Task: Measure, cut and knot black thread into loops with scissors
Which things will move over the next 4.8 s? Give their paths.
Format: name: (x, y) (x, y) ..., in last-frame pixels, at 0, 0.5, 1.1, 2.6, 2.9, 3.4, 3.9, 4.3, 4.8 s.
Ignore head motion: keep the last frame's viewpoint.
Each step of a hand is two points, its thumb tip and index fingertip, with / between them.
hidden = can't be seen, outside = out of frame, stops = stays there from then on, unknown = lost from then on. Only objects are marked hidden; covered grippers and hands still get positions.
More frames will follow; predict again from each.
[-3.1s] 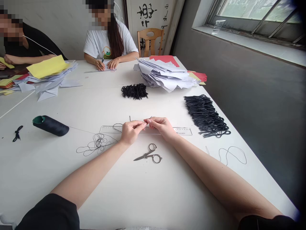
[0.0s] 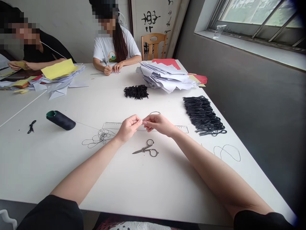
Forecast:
small metal scissors: (147, 149) (147, 149) (147, 149) (147, 149) (147, 149) (142, 148) (141, 146) stops
length of black thread: (145, 119) (152, 114) (152, 119) (157, 115) (152, 126) (155, 124) stops
left hand: (145, 121)/(140, 125) (143, 129)/(142, 126) (156, 119)/(156, 117) (139, 129)/(137, 132) stops
right hand: (143, 123)/(143, 124) (160, 104)/(161, 108) (156, 113)/(156, 117) (173, 104)/(172, 106) (160, 129)/(156, 130) (151, 150)/(147, 150) (133, 150)/(148, 156) (131, 146)/(145, 154) (131, 148)/(146, 153)

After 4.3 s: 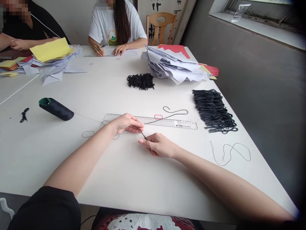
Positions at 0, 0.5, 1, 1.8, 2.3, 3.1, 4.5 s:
small metal scissors: (146, 140) (146, 141) (141, 159) (143, 160) stops
length of black thread: (163, 118) (163, 118) (164, 117) (148, 104) (149, 113) (150, 116) (146, 116)
left hand: (147, 126)/(143, 128) (147, 125)/(144, 128) (143, 117)/(140, 119) (104, 97)/(104, 97) (110, 112)/(109, 114) (110, 112)/(109, 114) (102, 111)/(99, 109)
right hand: (137, 142)/(152, 150) (137, 144)/(153, 149) (149, 163)/(146, 162) (183, 111)/(178, 116) (190, 115)/(188, 119) (189, 127)/(193, 122) (189, 126)/(192, 122)

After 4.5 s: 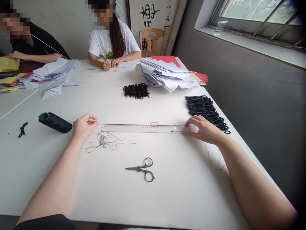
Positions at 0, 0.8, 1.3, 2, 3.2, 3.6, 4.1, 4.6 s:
length of black thread: (142, 125) (143, 125) (144, 125) (143, 126) (142, 125) (143, 125) (141, 124) (142, 114)
left hand: (100, 122)/(97, 120) (99, 120)/(95, 115) (100, 120)/(94, 114) (106, 128)/(92, 115) (106, 129)/(98, 119) (114, 131)/(108, 123) (105, 126)/(100, 119) (107, 119)/(102, 113)
right hand: (183, 132)/(187, 128) (183, 132)/(186, 128) (174, 125)/(173, 118) (108, 131)/(104, 125) (120, 129)/(115, 121) (147, 139)/(144, 132) (178, 135)/(176, 124) (176, 117)/(179, 110)

